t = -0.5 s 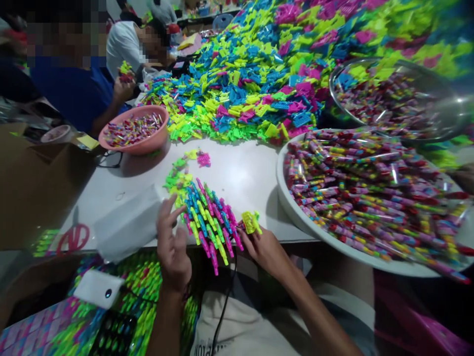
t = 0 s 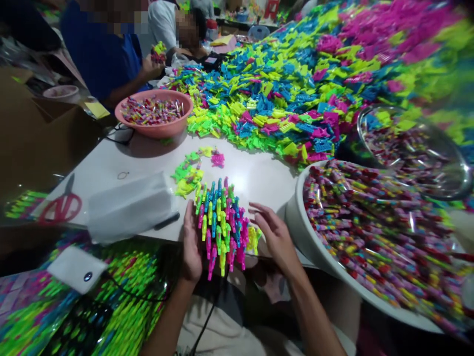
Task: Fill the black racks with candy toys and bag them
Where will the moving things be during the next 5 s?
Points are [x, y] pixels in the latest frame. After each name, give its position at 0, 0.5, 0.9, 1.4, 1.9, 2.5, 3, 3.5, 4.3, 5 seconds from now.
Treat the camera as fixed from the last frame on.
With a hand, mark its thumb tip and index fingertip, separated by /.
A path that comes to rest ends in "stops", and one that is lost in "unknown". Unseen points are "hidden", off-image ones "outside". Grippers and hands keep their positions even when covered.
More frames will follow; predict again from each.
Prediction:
black rack filled with colorful candy toys: [221, 227] [225, 229] [232, 225] [224, 208] [231, 228] [223, 229] stops
clear plastic bag: hidden hidden hidden hidden hidden [131, 210] [117, 146] [51, 167] [192, 349] [177, 331]
yellow candy toy: [253, 239] [249, 246] [249, 247] [247, 245] [246, 243] [251, 246] [250, 247] [247, 253] stops
left hand: [186, 226]/[191, 203] [198, 213]/[202, 192] [240, 240]/[251, 220] [256, 247]/[259, 238] [226, 257]/[234, 237] [127, 202]/[126, 202] [92, 138]/[94, 142] [47, 160]/[62, 169] outside outside/[202, 350]
right hand: [256, 217]/[247, 207] [252, 206]/[242, 191] [247, 255]/[243, 254] [242, 256]/[233, 249] [238, 255]/[237, 256] [244, 256]/[241, 250] [242, 257]/[240, 251] [239, 305]/[237, 290] outside [215, 352]/[199, 344]

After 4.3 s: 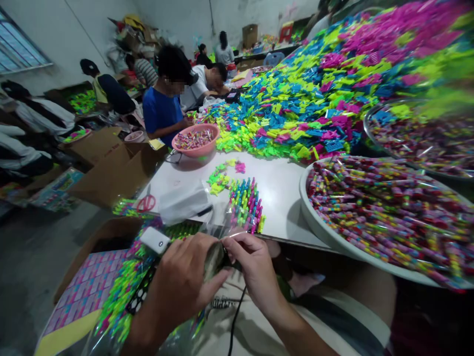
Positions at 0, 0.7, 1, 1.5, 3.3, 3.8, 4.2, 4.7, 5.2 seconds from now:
black rack filled with colorful candy toys: [245, 206] [245, 206] [245, 206] [245, 206] [245, 206] [245, 206] [245, 206] [246, 217] [246, 255]
clear plastic bag: [224, 232] [218, 243] [214, 257] [220, 250] [233, 253] [243, 179] [240, 181] [244, 189] [247, 236]
yellow candy toy: [260, 224] [260, 224] [260, 224] [260, 224] [260, 224] [260, 224] [260, 224] [264, 233] hidden
left hand: [223, 265]/[219, 245] [219, 271]/[231, 257] [214, 288]/[221, 278] [236, 272]/[239, 257] unknown
right hand: [223, 239]/[221, 247] [236, 246]/[229, 253] [233, 250]/[235, 259] [244, 247]/[245, 253] [263, 273]/[256, 280] unknown

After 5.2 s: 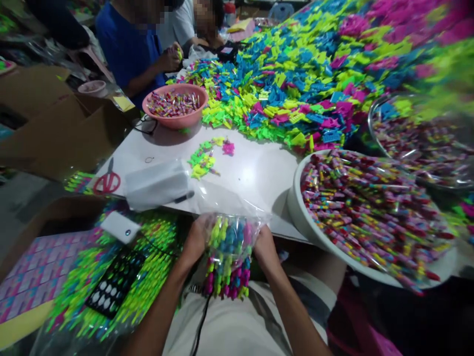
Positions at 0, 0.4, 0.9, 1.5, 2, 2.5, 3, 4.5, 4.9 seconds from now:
black rack filled with colorful candy toys: [230, 257] [234, 266] [237, 265] [230, 259] [234, 260] [233, 260] [225, 254] [229, 256] [231, 255]
clear plastic bag: [230, 227] [232, 234] [237, 244] [225, 225] [226, 222] [223, 236] [216, 225] [217, 237] [224, 240]
left hand: [221, 220]/[223, 216] [220, 223]/[221, 221] [221, 228]/[222, 228] [202, 252]/[209, 241] [202, 253]/[208, 250] [195, 267]/[208, 266] [201, 246]/[200, 236] [193, 277]/[204, 272] [204, 249]/[206, 245]
right hand: [247, 221]/[245, 222] [250, 228]/[251, 234] [246, 234]/[243, 240] [250, 258]/[247, 251] [256, 258]/[252, 252] [256, 268]/[251, 259] [243, 243]/[240, 238] [254, 276]/[248, 268] [252, 263]/[252, 255]

